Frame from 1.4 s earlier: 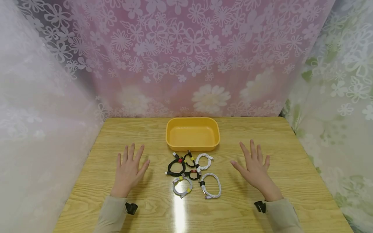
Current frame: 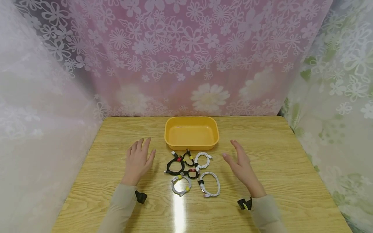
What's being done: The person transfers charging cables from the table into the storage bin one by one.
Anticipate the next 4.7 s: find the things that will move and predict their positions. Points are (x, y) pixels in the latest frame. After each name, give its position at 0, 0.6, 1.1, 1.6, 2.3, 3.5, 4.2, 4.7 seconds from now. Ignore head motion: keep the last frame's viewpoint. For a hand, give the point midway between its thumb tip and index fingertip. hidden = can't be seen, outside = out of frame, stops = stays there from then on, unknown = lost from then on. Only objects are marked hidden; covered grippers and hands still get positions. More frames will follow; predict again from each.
left hand: (157, 143) (162, 137) (164, 133) (165, 131) (169, 132) stops
right hand: (231, 146) (226, 147) (223, 149) (218, 152) (216, 153) (210, 158) (214, 159) (214, 158)

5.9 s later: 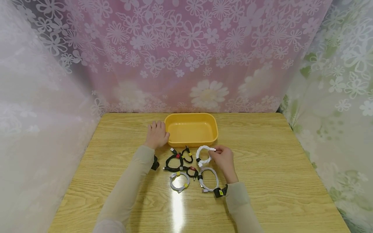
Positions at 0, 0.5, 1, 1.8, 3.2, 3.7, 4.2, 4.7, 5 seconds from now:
white coiled cable with black tie: (204, 155) (203, 152) (201, 145) (198, 135) (191, 130) (191, 132) stops
right hand: (214, 151) (212, 148) (211, 140) (207, 129) (200, 128) stops

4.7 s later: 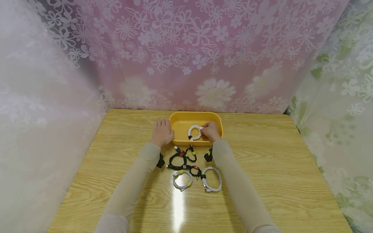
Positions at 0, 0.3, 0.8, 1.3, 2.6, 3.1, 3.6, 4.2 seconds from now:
right hand: (204, 130) (204, 130) (206, 122) (207, 121) (208, 140) (204, 155) (202, 166) (200, 168)

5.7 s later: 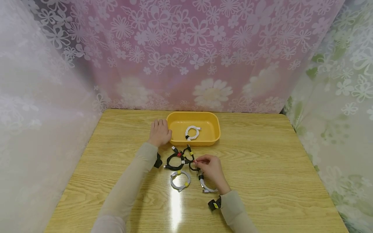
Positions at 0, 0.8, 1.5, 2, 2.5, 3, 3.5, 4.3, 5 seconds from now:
small black cable with red tie: (194, 166) (193, 158) (193, 151) (193, 141) (194, 134) (191, 129) (191, 131) stops
right hand: (200, 162) (200, 155) (199, 148) (200, 138) (200, 130) (197, 126) (197, 127) (199, 127) (200, 122)

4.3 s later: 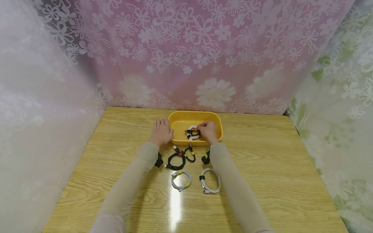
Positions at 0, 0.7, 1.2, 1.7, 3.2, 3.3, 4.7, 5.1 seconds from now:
right hand: (201, 127) (203, 122) (205, 122) (206, 124) (199, 151) stops

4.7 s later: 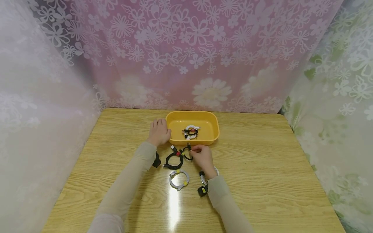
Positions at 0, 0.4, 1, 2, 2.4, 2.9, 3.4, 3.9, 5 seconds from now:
small black cable with yellow tie: (187, 153) (187, 152) (187, 150) (185, 132) (183, 128) (181, 127) (182, 129) (182, 131) (183, 132)
right hand: (195, 151) (194, 150) (194, 148) (194, 130) (191, 126) stops

